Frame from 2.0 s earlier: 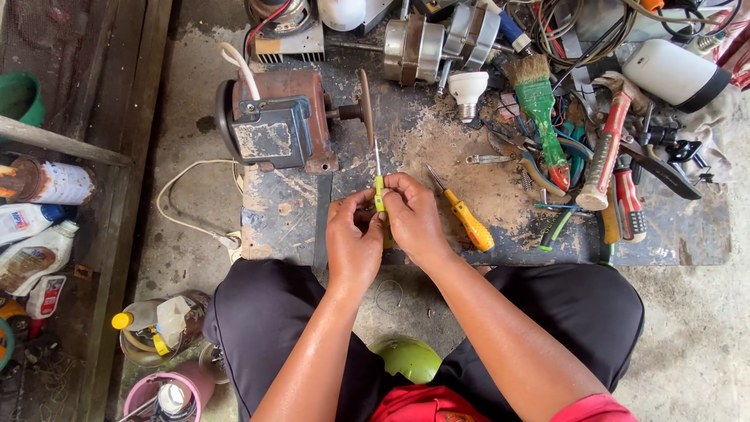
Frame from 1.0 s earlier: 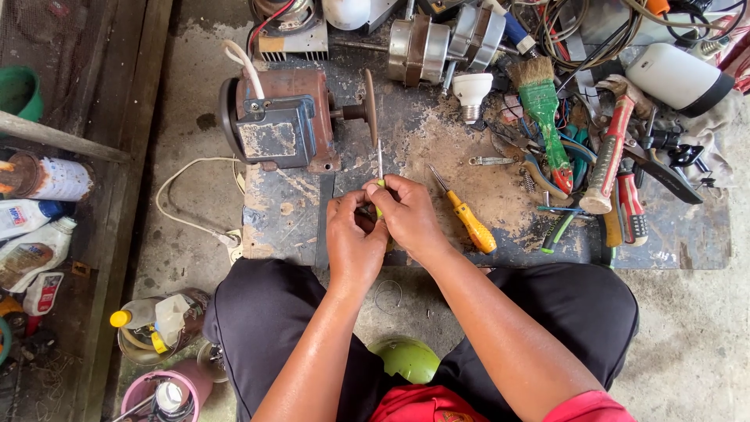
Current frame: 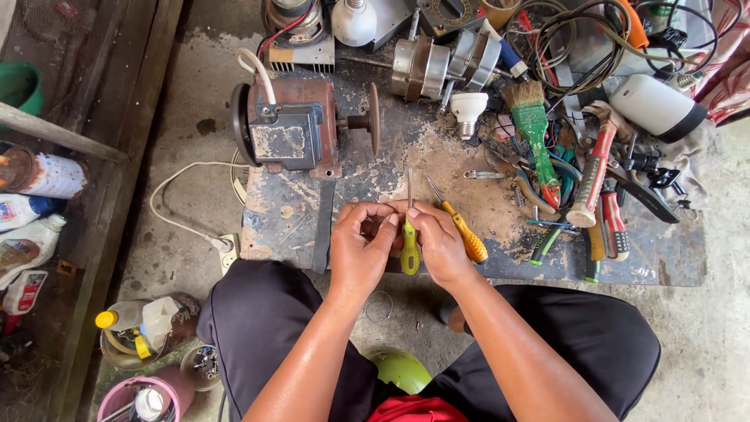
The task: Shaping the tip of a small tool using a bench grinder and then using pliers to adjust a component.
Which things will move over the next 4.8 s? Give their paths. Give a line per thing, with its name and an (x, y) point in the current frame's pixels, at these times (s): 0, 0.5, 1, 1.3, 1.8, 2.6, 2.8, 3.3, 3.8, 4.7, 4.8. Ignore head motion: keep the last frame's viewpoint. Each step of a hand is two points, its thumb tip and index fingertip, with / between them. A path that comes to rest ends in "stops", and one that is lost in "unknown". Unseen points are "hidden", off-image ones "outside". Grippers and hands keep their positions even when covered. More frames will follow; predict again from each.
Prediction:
lime-green handled screwdriver: (410, 232) (394, 220) (380, 201) (374, 200) (372, 197) (370, 201) (371, 201) (400, 241) (421, 264) (463, 235) (475, 229)
left hand: (395, 220)/(393, 214) (384, 211)/(384, 198) (379, 205)/(377, 188) (371, 204)/(373, 190) (371, 206)/(369, 192) (378, 214)/(367, 191) (380, 214)/(369, 189) (393, 214)/(390, 204) (406, 226)/(406, 218) (377, 218)/(379, 219) (378, 220)/(379, 220)
right hand: (412, 217)/(390, 210) (393, 194)/(388, 189) (378, 185)/(377, 184) (375, 188)/(371, 189) (376, 186)/(362, 184) (371, 181)/(357, 178) (371, 178)/(357, 177) (403, 211)/(386, 212) (405, 239)/(394, 237) (448, 220)/(439, 207) (455, 218)/(452, 206)

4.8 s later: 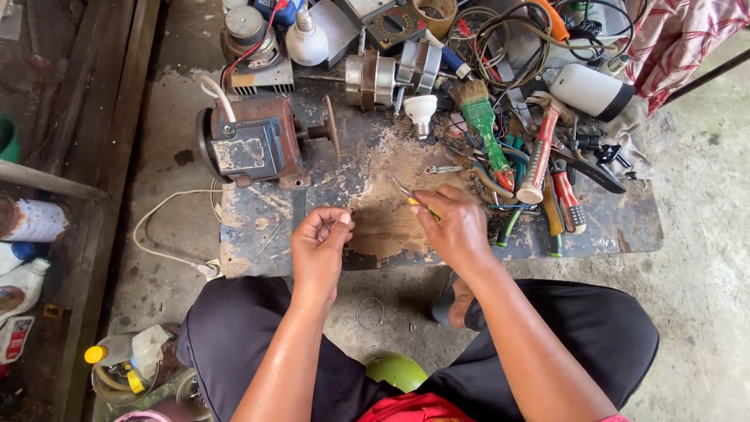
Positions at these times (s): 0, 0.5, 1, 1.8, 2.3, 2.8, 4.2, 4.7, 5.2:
lime-green handled screwdriver: (436, 216) (442, 215) (457, 203) stops
orange-yellow handled screwdriver: (415, 202) (415, 202) (418, 207) (353, 258) (335, 200) (325, 202) stops
left hand: (348, 218)/(349, 218) (351, 226)/(351, 222) (353, 228)/(353, 222) (351, 219)/(352, 210) (349, 214)/(340, 197) (346, 211)/(337, 203) stops
right hand: (418, 209)/(415, 198) (422, 209)/(422, 200) (417, 213)/(423, 202) (359, 234)/(350, 228) (345, 193)/(343, 189) (337, 196)/(338, 192) (340, 196)/(328, 192) stops

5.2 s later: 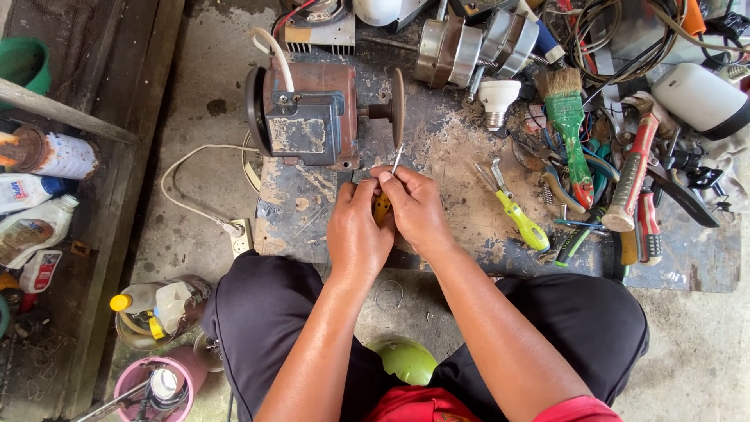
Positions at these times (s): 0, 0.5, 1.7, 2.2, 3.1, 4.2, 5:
orange-yellow handled screwdriver: (382, 205) (381, 201) (407, 213) (417, 219) (421, 227) (497, 205) (497, 205)
left hand: (389, 215)/(380, 187) (388, 217)/(381, 185) (414, 228)/(409, 202) (423, 227)/(426, 210) (407, 230)/(416, 206) (410, 253)/(411, 224) (407, 238)/(404, 210)
right hand: (387, 176)/(372, 172) (389, 173)/(371, 169) (411, 192)/(387, 181) (421, 200)/(397, 180) (406, 229)/(410, 198) (565, 180)/(569, 159) (532, 192)/(521, 177)

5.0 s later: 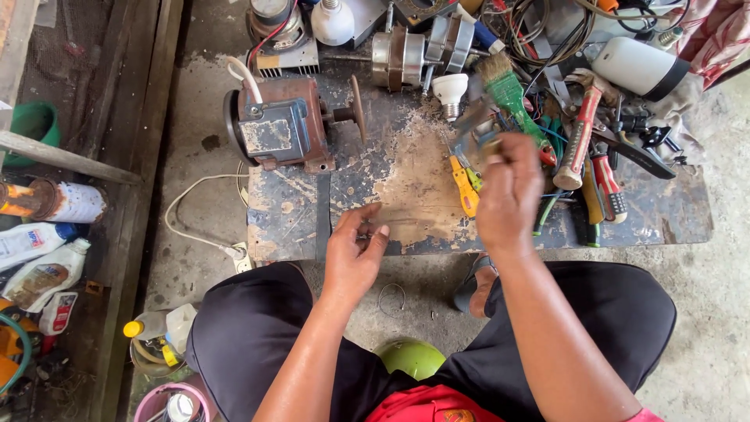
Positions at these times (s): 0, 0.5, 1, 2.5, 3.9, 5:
pliers with tan and blue handles: (478, 135) (371, 185) (367, 177) (349, 172) stops
left hand: (381, 228)/(375, 203) (359, 206)/(364, 209) (350, 202)/(352, 205) (347, 199)/(342, 196) (299, 168)/(259, 122) (311, 160)/(273, 118)
right hand: (476, 166)/(463, 154) (401, 182)/(387, 186) (390, 177)/(378, 184) (376, 173)/(368, 181) (374, 176)/(371, 183) (381, 181)/(377, 188)

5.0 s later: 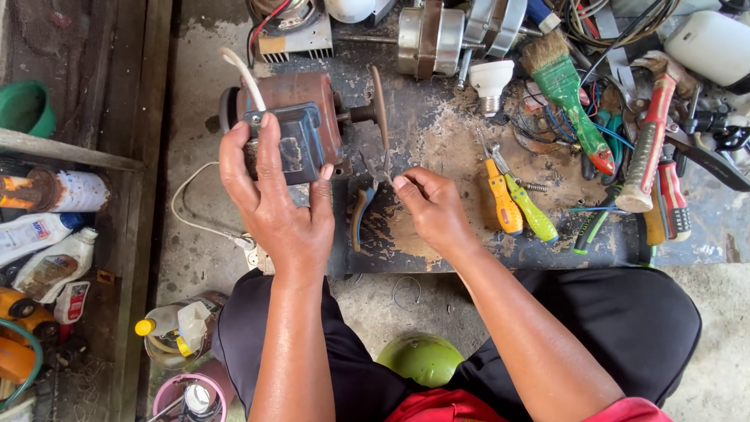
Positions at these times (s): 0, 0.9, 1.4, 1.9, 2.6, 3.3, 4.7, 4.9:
pliers with tan and blue handles: (377, 182) (379, 186) (372, 202) (398, 223) (414, 240) (396, 234) (409, 238) (407, 233)
left hand: (336, 163)/(296, 118) (320, 173)/(274, 124) (325, 171)/(281, 124) (344, 184)/(312, 148) (389, 226)/(400, 233) (397, 225)/(385, 221) (402, 217)/(390, 219) (403, 214)/(396, 209)
right hand: (412, 182)/(406, 190) (400, 188)/(395, 195) (392, 200)/(389, 203) (417, 209)/(413, 218) (427, 218)/(415, 235) (408, 223)/(397, 228) (412, 271)/(424, 268) (415, 248)/(419, 268)

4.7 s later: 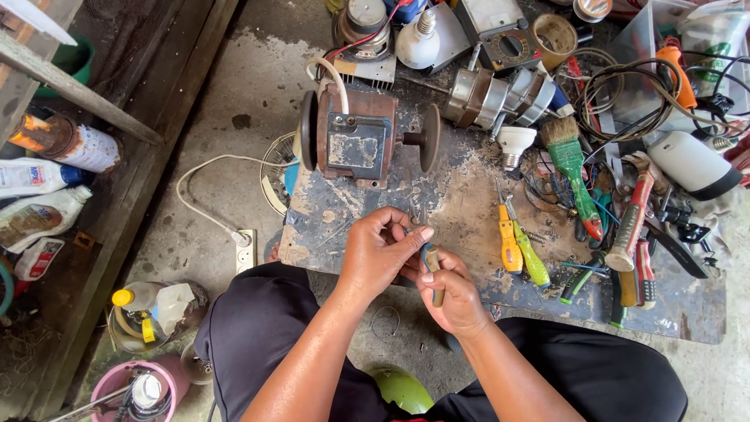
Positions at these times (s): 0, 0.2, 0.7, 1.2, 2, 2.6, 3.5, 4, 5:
pliers with tan and blue handles: (428, 251) (425, 247) (432, 214) (431, 208) (421, 204) (421, 203) (417, 203) stops
left hand: (425, 231)/(411, 232) (426, 229)/(418, 224) (425, 222)/(425, 206) (426, 223)/(426, 203) (420, 222)/(417, 200) (418, 223)/(415, 201) (415, 225)/(413, 204) (414, 225)/(414, 206) (413, 218)/(412, 199)
right hand: (426, 279)/(435, 280) (428, 261)/(428, 281) (441, 218)/(451, 246) (438, 212)/(440, 207) (433, 202)/(431, 197) stops

